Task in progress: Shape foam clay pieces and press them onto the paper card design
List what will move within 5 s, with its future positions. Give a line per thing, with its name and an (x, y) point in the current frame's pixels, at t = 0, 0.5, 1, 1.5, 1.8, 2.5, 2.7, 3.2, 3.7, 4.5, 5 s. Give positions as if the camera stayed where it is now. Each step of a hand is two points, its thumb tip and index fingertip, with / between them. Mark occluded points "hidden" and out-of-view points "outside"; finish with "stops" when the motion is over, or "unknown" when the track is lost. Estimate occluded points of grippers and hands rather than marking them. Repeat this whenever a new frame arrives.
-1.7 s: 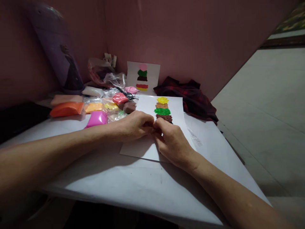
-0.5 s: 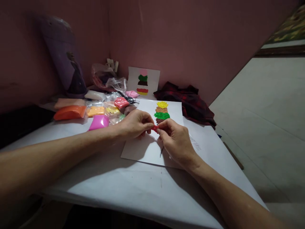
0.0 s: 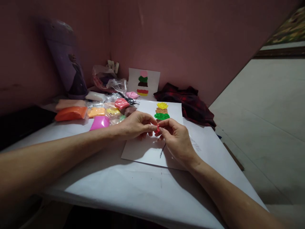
left hand: (159, 128)/(158, 129) (157, 124)/(154, 129) (157, 121)/(157, 123) (157, 124)/(156, 128) (157, 124)/(157, 127) (159, 125)/(160, 124) (159, 126)/(161, 126) (159, 125)/(158, 128) (157, 124)/(155, 127) stops

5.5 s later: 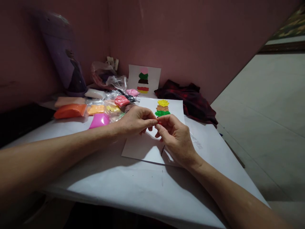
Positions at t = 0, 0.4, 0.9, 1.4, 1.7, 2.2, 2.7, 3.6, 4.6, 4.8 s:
left hand: (157, 122)/(154, 126) (158, 121)/(155, 125) (159, 121)/(155, 125) (156, 125)/(154, 129) (155, 127)/(153, 130) (153, 127)/(153, 131) (153, 126)/(152, 131) (154, 125)/(153, 129) (156, 128)/(152, 127) (155, 124)/(153, 126)
right hand: (156, 124)/(156, 123) (156, 125)/(156, 123) (156, 125)/(155, 124) (154, 129)/(154, 130) (154, 131)/(154, 132) (154, 131)/(153, 132) (154, 131)/(153, 132) (154, 129)/(154, 130) (159, 122)/(157, 122) (159, 122)/(157, 123)

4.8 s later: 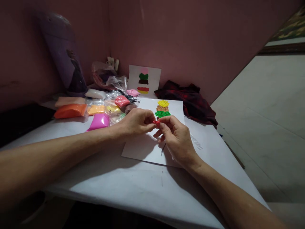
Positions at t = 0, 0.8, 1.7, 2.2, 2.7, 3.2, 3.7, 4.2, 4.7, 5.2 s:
small red foam clay piece: (156, 122) (158, 120) (151, 113) (152, 115) (154, 116) (157, 119) (154, 120) (153, 119) (153, 119) (148, 117)
left hand: (155, 125)/(153, 126) (159, 123)/(156, 126) (156, 116)/(160, 114) (155, 118)/(157, 121) (161, 120)/(159, 124) (160, 116)/(160, 124) (160, 124)/(157, 125) (158, 122)/(159, 121) (162, 122)/(157, 123) (156, 118)/(156, 123)
right hand: (159, 122)/(157, 123) (163, 124)/(162, 116) (190, 112)/(192, 109) (178, 116)/(178, 112) (169, 119)/(166, 117) (162, 122)/(160, 122) (160, 125)/(158, 124) (161, 124)/(159, 123) stops

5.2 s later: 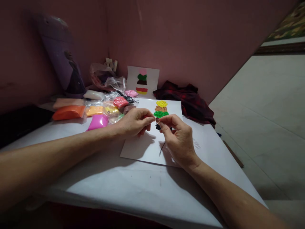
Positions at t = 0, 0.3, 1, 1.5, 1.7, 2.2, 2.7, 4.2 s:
small red foam clay piece: (147, 117) (146, 116) (145, 114) (150, 120) (151, 121) (149, 122) (150, 125) hidden
left hand: (154, 119)/(155, 123) (151, 118)/(155, 120) (152, 116)/(154, 119) (155, 124)/(157, 124) (155, 125)/(157, 124) (157, 126)/(157, 125) (154, 128)/(155, 130) (147, 130)/(147, 135)
right hand: (161, 123)/(159, 122) (161, 123)/(159, 123) (160, 124)/(158, 124) (160, 125)/(157, 124) (160, 125)/(156, 125) (158, 127)/(154, 128) (156, 129)/(152, 130) (152, 134)/(151, 134)

